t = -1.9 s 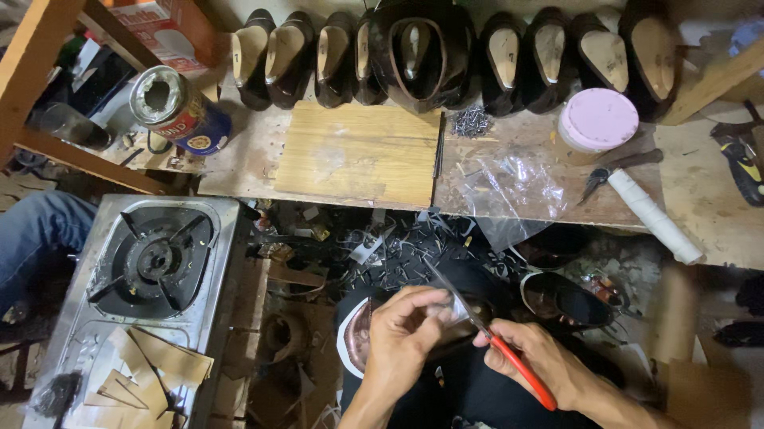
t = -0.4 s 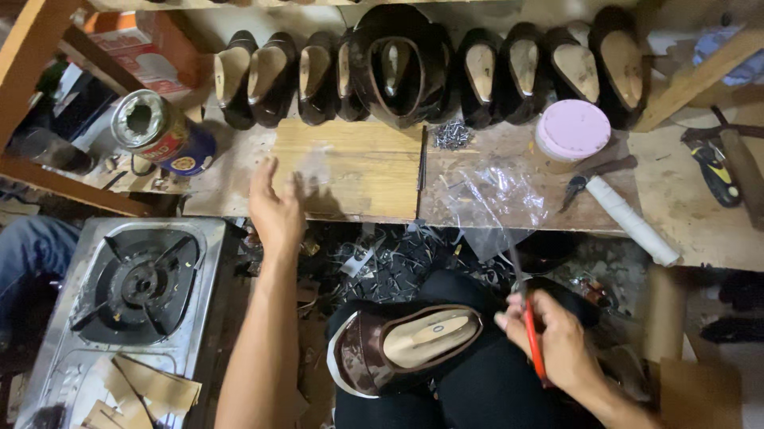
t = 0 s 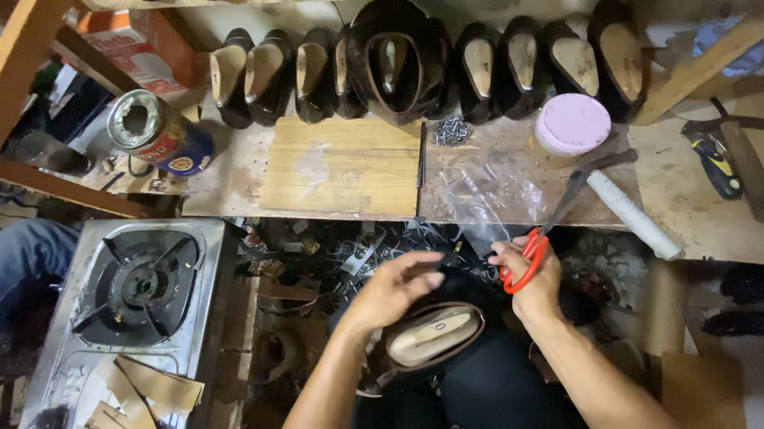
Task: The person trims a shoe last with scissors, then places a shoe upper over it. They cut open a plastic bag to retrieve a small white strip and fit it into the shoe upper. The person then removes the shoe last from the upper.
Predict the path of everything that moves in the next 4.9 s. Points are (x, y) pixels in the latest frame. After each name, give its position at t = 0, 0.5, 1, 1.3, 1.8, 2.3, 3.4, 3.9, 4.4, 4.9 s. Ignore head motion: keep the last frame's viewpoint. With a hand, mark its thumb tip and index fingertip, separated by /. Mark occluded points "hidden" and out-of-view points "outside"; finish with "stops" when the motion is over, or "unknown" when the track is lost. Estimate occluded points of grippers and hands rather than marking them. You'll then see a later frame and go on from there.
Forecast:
red-handled scissors: (542, 236) (524, 279) (505, 348) (504, 347) (502, 343) (496, 340) (491, 326) (491, 340) (485, 352) (479, 344)
clear plastic bag: (489, 203) (471, 230) (452, 250) (449, 258) (469, 281) (477, 293) (481, 302) (482, 305) (443, 334) (429, 329)
left hand: (436, 277)/(441, 252) (453, 250)/(456, 221) (426, 280)/(421, 240) (427, 291)/(422, 251) (445, 313)/(444, 265) (458, 335)/(447, 269) (467, 359)/(454, 289) (467, 354)/(431, 276) (440, 333)/(410, 275) (417, 323)/(400, 284)
right hand: (501, 245)/(512, 238) (495, 311)/(502, 295) (516, 367)/(500, 367) (507, 373)/(501, 364) (505, 364)/(495, 359) (495, 351)/(495, 365) (491, 342)/(502, 361) (497, 354)/(494, 374) (491, 388)/(480, 373) (465, 377)/(475, 370)

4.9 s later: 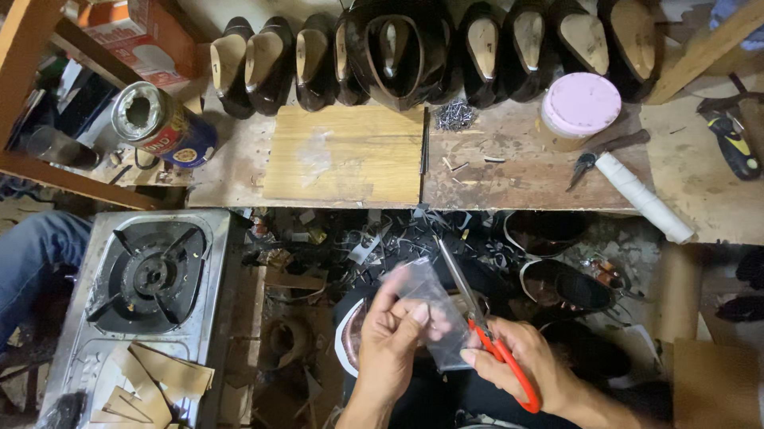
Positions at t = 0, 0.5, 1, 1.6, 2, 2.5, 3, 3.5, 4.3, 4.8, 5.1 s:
red-handled scissors: (482, 327) (508, 353) (505, 358) (509, 358) (507, 357) (505, 360) (497, 362) (492, 362) (487, 354) (496, 369) (499, 376)
clear plastic bag: (432, 312) (390, 337) (403, 343) (392, 336) (399, 340) (399, 343) (417, 361) (410, 361) (402, 357) (396, 382) (388, 388)
left hand: (420, 307)/(402, 269) (385, 319)/(387, 289) (393, 320)/(403, 320) (383, 309)/(395, 319) (389, 314)/(400, 322) (392, 318)/(401, 328) (413, 335)/(425, 341) (412, 335)/(418, 342) (405, 340)/(409, 343) (412, 365)/(407, 367) (402, 380)/(399, 380)
right hand: (468, 359)/(478, 352) (516, 386)/(510, 372) (522, 384)/(508, 387) (543, 377)/(510, 394) (538, 373)/(507, 393) (532, 376)/(504, 393) (531, 374)/(497, 396) (520, 368)/(490, 397) (521, 360)/(490, 392) (524, 365)/(501, 406) (549, 370)/(520, 413)

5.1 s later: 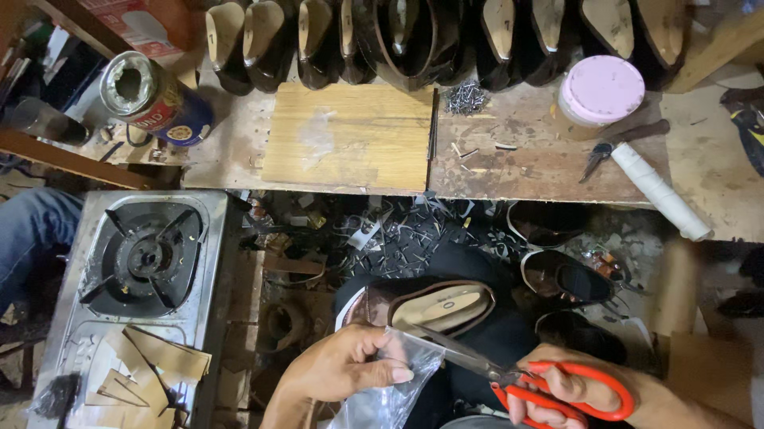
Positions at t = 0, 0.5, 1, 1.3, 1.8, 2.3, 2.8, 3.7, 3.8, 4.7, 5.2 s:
red-handled scissors: (506, 377) (509, 364) (503, 364) (491, 368) (488, 368) (505, 301) (504, 286) (505, 358) (504, 359) (506, 362) (499, 360)
clear plastic bag: (389, 384) (393, 373) (400, 377) (407, 386) (406, 384) (431, 381) (437, 370) (415, 357) (414, 354) (413, 367) (417, 375)
left hand: (404, 376)/(400, 376) (407, 357)/(401, 357) (410, 365)/(406, 364) (420, 382)/(416, 376) (421, 374)/(415, 373) (443, 363)/(440, 362) (437, 353)/(450, 332) (407, 337)/(420, 310) (405, 339)/(419, 312) (407, 345)/(422, 316) (413, 349)/(428, 317)
right hand: (561, 374)/(526, 415) (564, 361)/(519, 408) (558, 356)/(525, 416) (542, 354)/(514, 422) (535, 366)/(509, 415) (476, 349)/(474, 322) (477, 331)/(479, 306) (523, 400)/(531, 372) (519, 401)/(533, 376) (523, 389)/(523, 380) (512, 386)/(513, 379)

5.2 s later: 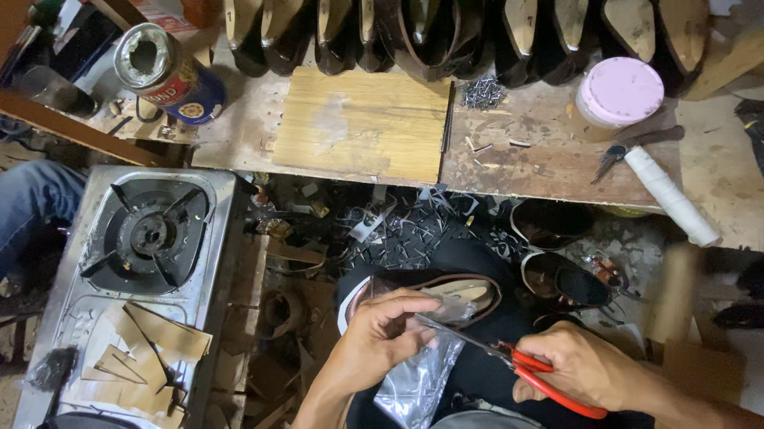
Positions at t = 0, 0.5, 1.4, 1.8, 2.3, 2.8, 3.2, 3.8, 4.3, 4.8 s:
red-handled scissors: (504, 354) (502, 355) (507, 311) (509, 318) (513, 321) (515, 311) (515, 278) (513, 277) (510, 278) (507, 356)
clear plastic bag: (424, 363) (430, 368) (455, 368) (463, 372) (467, 376) (467, 364) (448, 342) (445, 330) (441, 336) (405, 322)
small clear plastic piece: hidden hidden (431, 281) (376, 218) (391, 171) (329, 130) stops
left hand: (420, 339)/(437, 307) (431, 349)/(450, 312) (417, 304)/(423, 278) (374, 242)/(370, 213) (389, 188)/(379, 164) (375, 201)/(367, 175) (448, 326)/(452, 313) (438, 324)/(435, 287) (423, 326)/(432, 324) (397, 326)/(408, 297)
right hand: (516, 380)/(517, 373) (520, 385)/(518, 373) (486, 357)/(490, 330) (492, 362)/(493, 335) (495, 367)/(497, 340) (495, 352)/(495, 326) (479, 321)/(483, 299) (480, 318)/(487, 291) (481, 318)/(487, 292) (525, 401)/(517, 369)

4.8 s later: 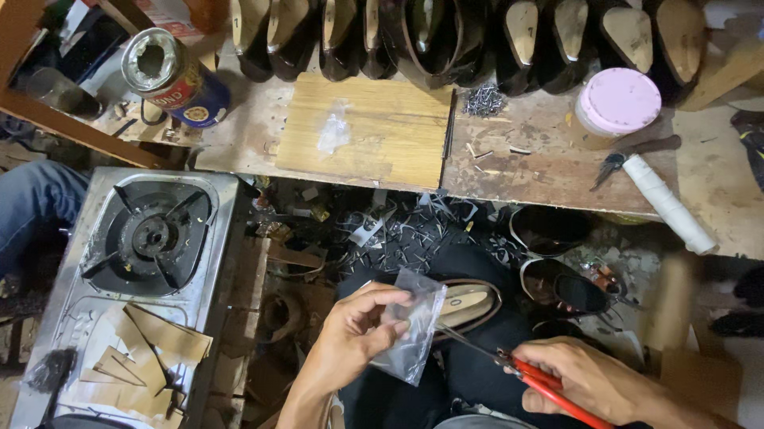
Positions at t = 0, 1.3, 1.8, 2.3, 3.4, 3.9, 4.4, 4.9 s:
clear plastic bag: (408, 327) (418, 335) (416, 334) (418, 335) (418, 340) stops
left hand: (400, 331)/(411, 302) (400, 337)/(422, 300) (400, 338)/(420, 299) (399, 339)/(420, 298) (401, 346)/(422, 300) (409, 350)/(433, 305) (404, 349)/(424, 299) (406, 349)/(425, 299)
right hand: (526, 406)/(518, 374) (508, 399)/(513, 373) (507, 396)/(510, 375) (509, 406)/(512, 375) (513, 406)/(525, 381) (517, 395)/(528, 386) (516, 401)/(527, 383) (517, 404)/(520, 386)

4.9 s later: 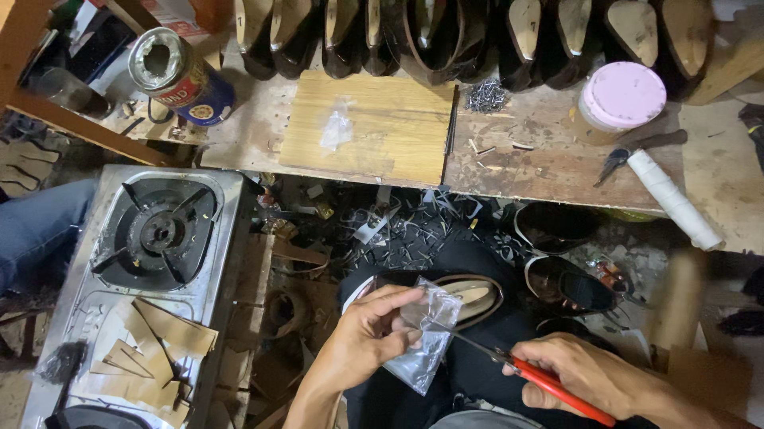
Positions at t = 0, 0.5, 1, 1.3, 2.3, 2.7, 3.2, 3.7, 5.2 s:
red-handled scissors: (506, 357) (507, 360) (521, 363) (520, 368) (504, 357) (502, 357) (499, 354) (503, 359) (521, 321)
left hand: (407, 343)/(426, 294) (407, 343)/(427, 296) (399, 345)/(421, 297) (399, 342)/(417, 293) (410, 346)/(429, 298) (409, 345)/(427, 297) (414, 344)/(433, 298) (415, 342)/(432, 296) (412, 336)/(420, 328)
right hand: (517, 399)/(521, 381) (522, 397)/(516, 378) (534, 402)/(531, 379) (538, 405)/(525, 380) (515, 395)/(514, 377) (516, 392)/(515, 378) (509, 395)/(509, 373) (511, 384)/(501, 370) (516, 354)/(511, 330)

